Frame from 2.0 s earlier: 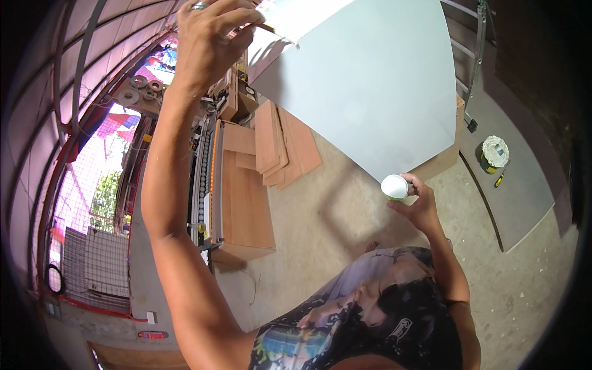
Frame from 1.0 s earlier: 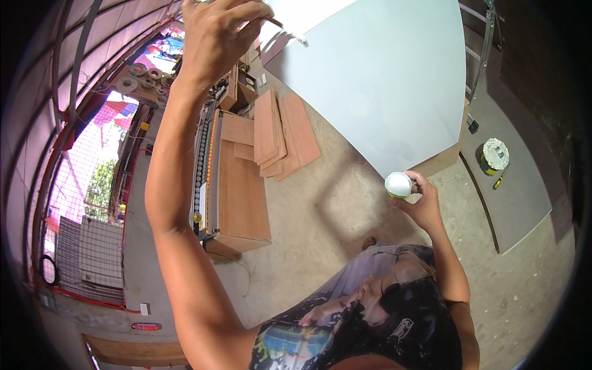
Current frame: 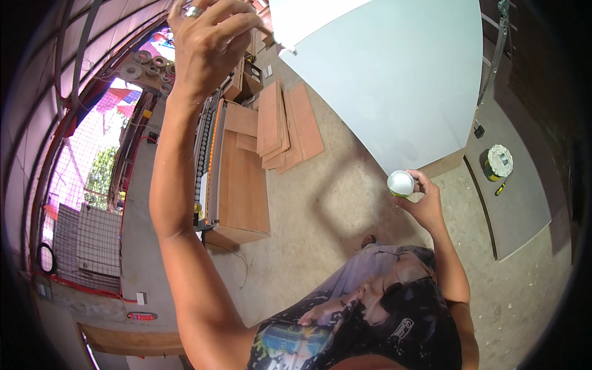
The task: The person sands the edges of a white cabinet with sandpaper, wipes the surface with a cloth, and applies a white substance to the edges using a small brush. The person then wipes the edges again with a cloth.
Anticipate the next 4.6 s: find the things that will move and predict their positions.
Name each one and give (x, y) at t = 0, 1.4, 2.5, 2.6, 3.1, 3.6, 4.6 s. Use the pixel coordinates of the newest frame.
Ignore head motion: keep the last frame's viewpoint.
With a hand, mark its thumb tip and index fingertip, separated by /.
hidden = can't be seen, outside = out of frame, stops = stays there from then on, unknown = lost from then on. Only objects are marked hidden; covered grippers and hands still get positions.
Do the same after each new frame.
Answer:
small paintbrush: (275, 39) (280, 47) outside outside outside (331, 1) (264, 45)
small cup of white paint: (401, 184) (402, 187) (426, 186) (424, 187) (423, 187) (420, 187) (414, 187)
left hand: (251, 26)/(262, 22) (250, 34)/(262, 34) outside outside outside outside (246, 26)/(256, 26)
right hand: (396, 199)/(404, 174) (396, 202)/(405, 176) (419, 201)/(432, 178) (418, 201)/(432, 178) (415, 201)/(429, 178) (412, 201)/(426, 177) (407, 201)/(419, 177)

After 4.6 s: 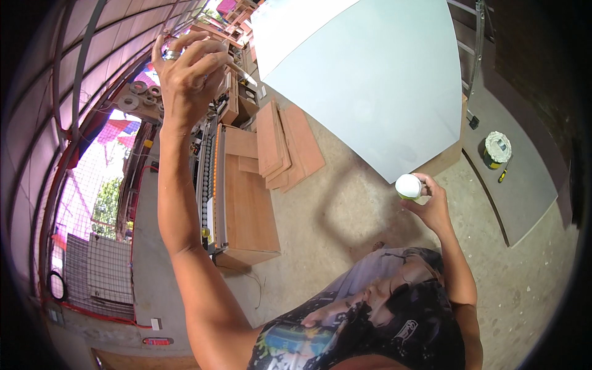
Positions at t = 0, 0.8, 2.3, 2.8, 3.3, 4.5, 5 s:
small paintbrush: (242, 73) outside outside outside outside hidden outside
small cup of white paint: (409, 188) (435, 190) (435, 186) (432, 186) (433, 188) (447, 190) (447, 194)
left hand: (224, 58)/(232, 56) outside outside outside outside outside outside
right hand: (403, 202)/(412, 177) (428, 204)/(439, 182) (428, 200)/(440, 177) (425, 200)/(437, 177) (426, 202)/(438, 179) (442, 202)/(453, 182) (441, 206)/(452, 186)

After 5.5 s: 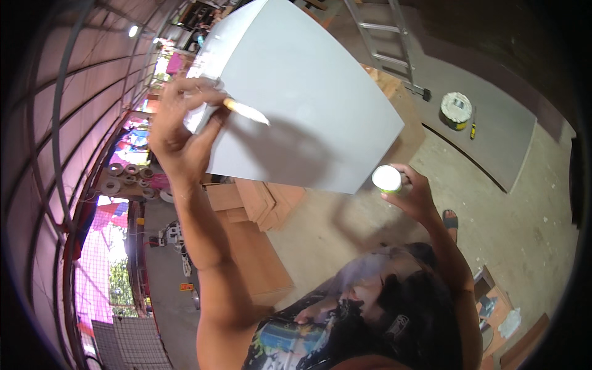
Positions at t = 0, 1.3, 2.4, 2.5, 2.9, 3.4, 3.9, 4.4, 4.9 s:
small paintbrush: (244, 110) (404, 159) (387, 169) (385, 173) (374, 181) (361, 191) (355, 196) (378, 178) (371, 192)
small cup of white paint: (388, 179) (423, 162) (405, 171) (403, 174) (391, 182) (376, 191) (370, 196) (393, 179) (384, 187)
left hand: (228, 112)/(226, 96) (257, 3)/(244, 8) (232, 37)/(218, 43) (226, 49)/(213, 55) (204, 95)/(197, 97) (184, 150)/(181, 145) (222, 229)/(220, 233) (364, 291)/(361, 292) (377, 284)/(374, 288)
right hand: (384, 197)/(389, 169) (423, 178)/(422, 150) (408, 188)/(405, 162) (406, 189)/(403, 163) (395, 197)/(391, 171) (379, 206)/(375, 181) (372, 211)/(372, 184) (394, 197)/(390, 168) (390, 204)/(380, 175)

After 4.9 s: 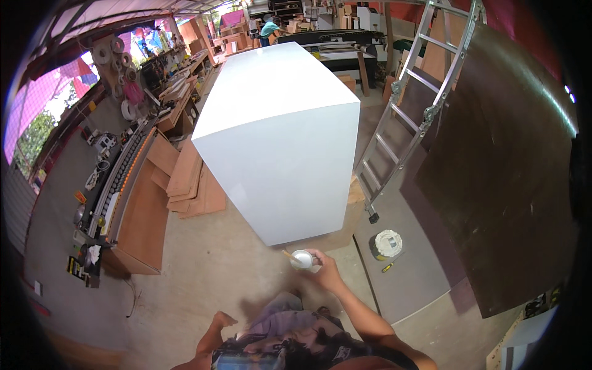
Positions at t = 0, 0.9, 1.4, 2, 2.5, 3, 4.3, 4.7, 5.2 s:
small paintbrush: (290, 256) (301, 295) (288, 338) (281, 358) hidden hidden (340, 323) (348, 283) (328, 278)
small cup of white paint: (302, 260) (307, 292) (300, 336) (290, 361) (313, 353) (317, 353) (352, 321) (357, 282) (341, 276)
white cloth: hidden (256, 349) (256, 349) (256, 349) (257, 346) (262, 356) (273, 357) stops
left hand: (238, 321)/(233, 322) (303, 361)/(300, 365) outside outside (271, 351)/(267, 351) (279, 353)/(275, 355) (331, 359)/(329, 360) (305, 317)/(303, 319) (318, 307)/(317, 312)
right hand: (297, 273)/(304, 250) (312, 304)/(300, 285) (309, 344)/(292, 332) outside/(286, 357) (314, 362)/(310, 347) (318, 362)/(313, 347) (349, 332)/(346, 312) (360, 295)/(355, 274) (340, 289)/(336, 270)

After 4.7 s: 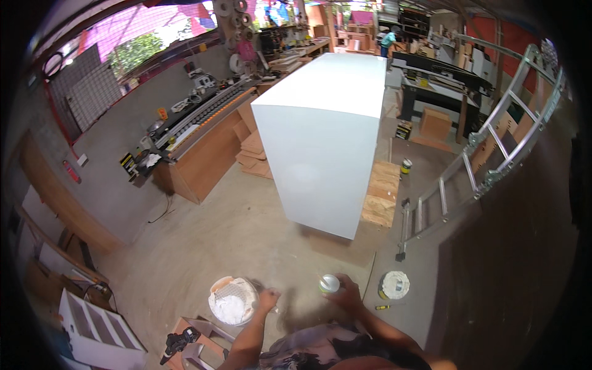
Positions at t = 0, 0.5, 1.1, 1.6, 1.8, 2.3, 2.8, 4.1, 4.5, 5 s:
small paintbrush: (321, 279) (311, 265) (261, 252) hidden hidden hidden (234, 173) (248, 171) (251, 166) (258, 124)
small cup of white paint: (329, 284) (320, 271) (272, 257) (268, 237) (263, 227) (256, 201) (245, 181) (252, 180) (258, 181) (271, 196)
left hand: (280, 293)/(278, 295) (294, 291)/(290, 295) (262, 257)/(265, 246) (261, 232)/(261, 229) (257, 220)/(257, 217) (245, 194)/(247, 191) (230, 173)/(232, 171) (250, 159)/(248, 163) (249, 155)/(250, 156) (251, 128)/(253, 124)
right hand: (323, 295)/(333, 276) (312, 280)/(321, 263) (267, 269)/(272, 248) (262, 248)/(266, 231) (258, 236)/(261, 220) (250, 208)/(259, 196) (236, 184)/(251, 179) (243, 183)/(259, 178) (248, 183)/(266, 180) (260, 196)/(278, 196)

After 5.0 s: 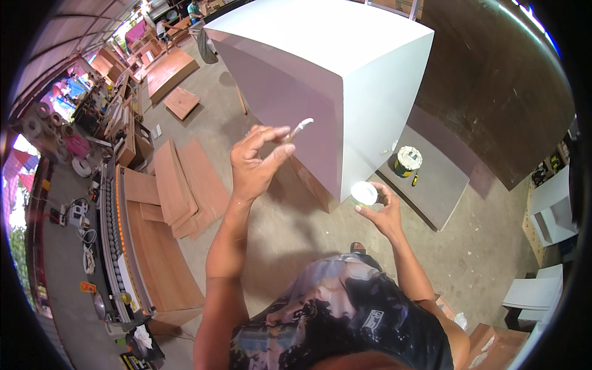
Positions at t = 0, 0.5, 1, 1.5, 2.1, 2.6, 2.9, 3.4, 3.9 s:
small paintbrush: (296, 130) (319, 89) (319, 84) (319, 84) (319, 96) (321, 114) (321, 106) (322, 113) (323, 125)
left hand: (290, 147)/(286, 138) (298, 100)/(304, 87) (298, 96)/(306, 84) (299, 99)/(305, 87) (299, 107)/(307, 97) (303, 121)/(309, 111) (306, 119)/(311, 111) (305, 126)/(311, 117) (309, 136)/(313, 129)

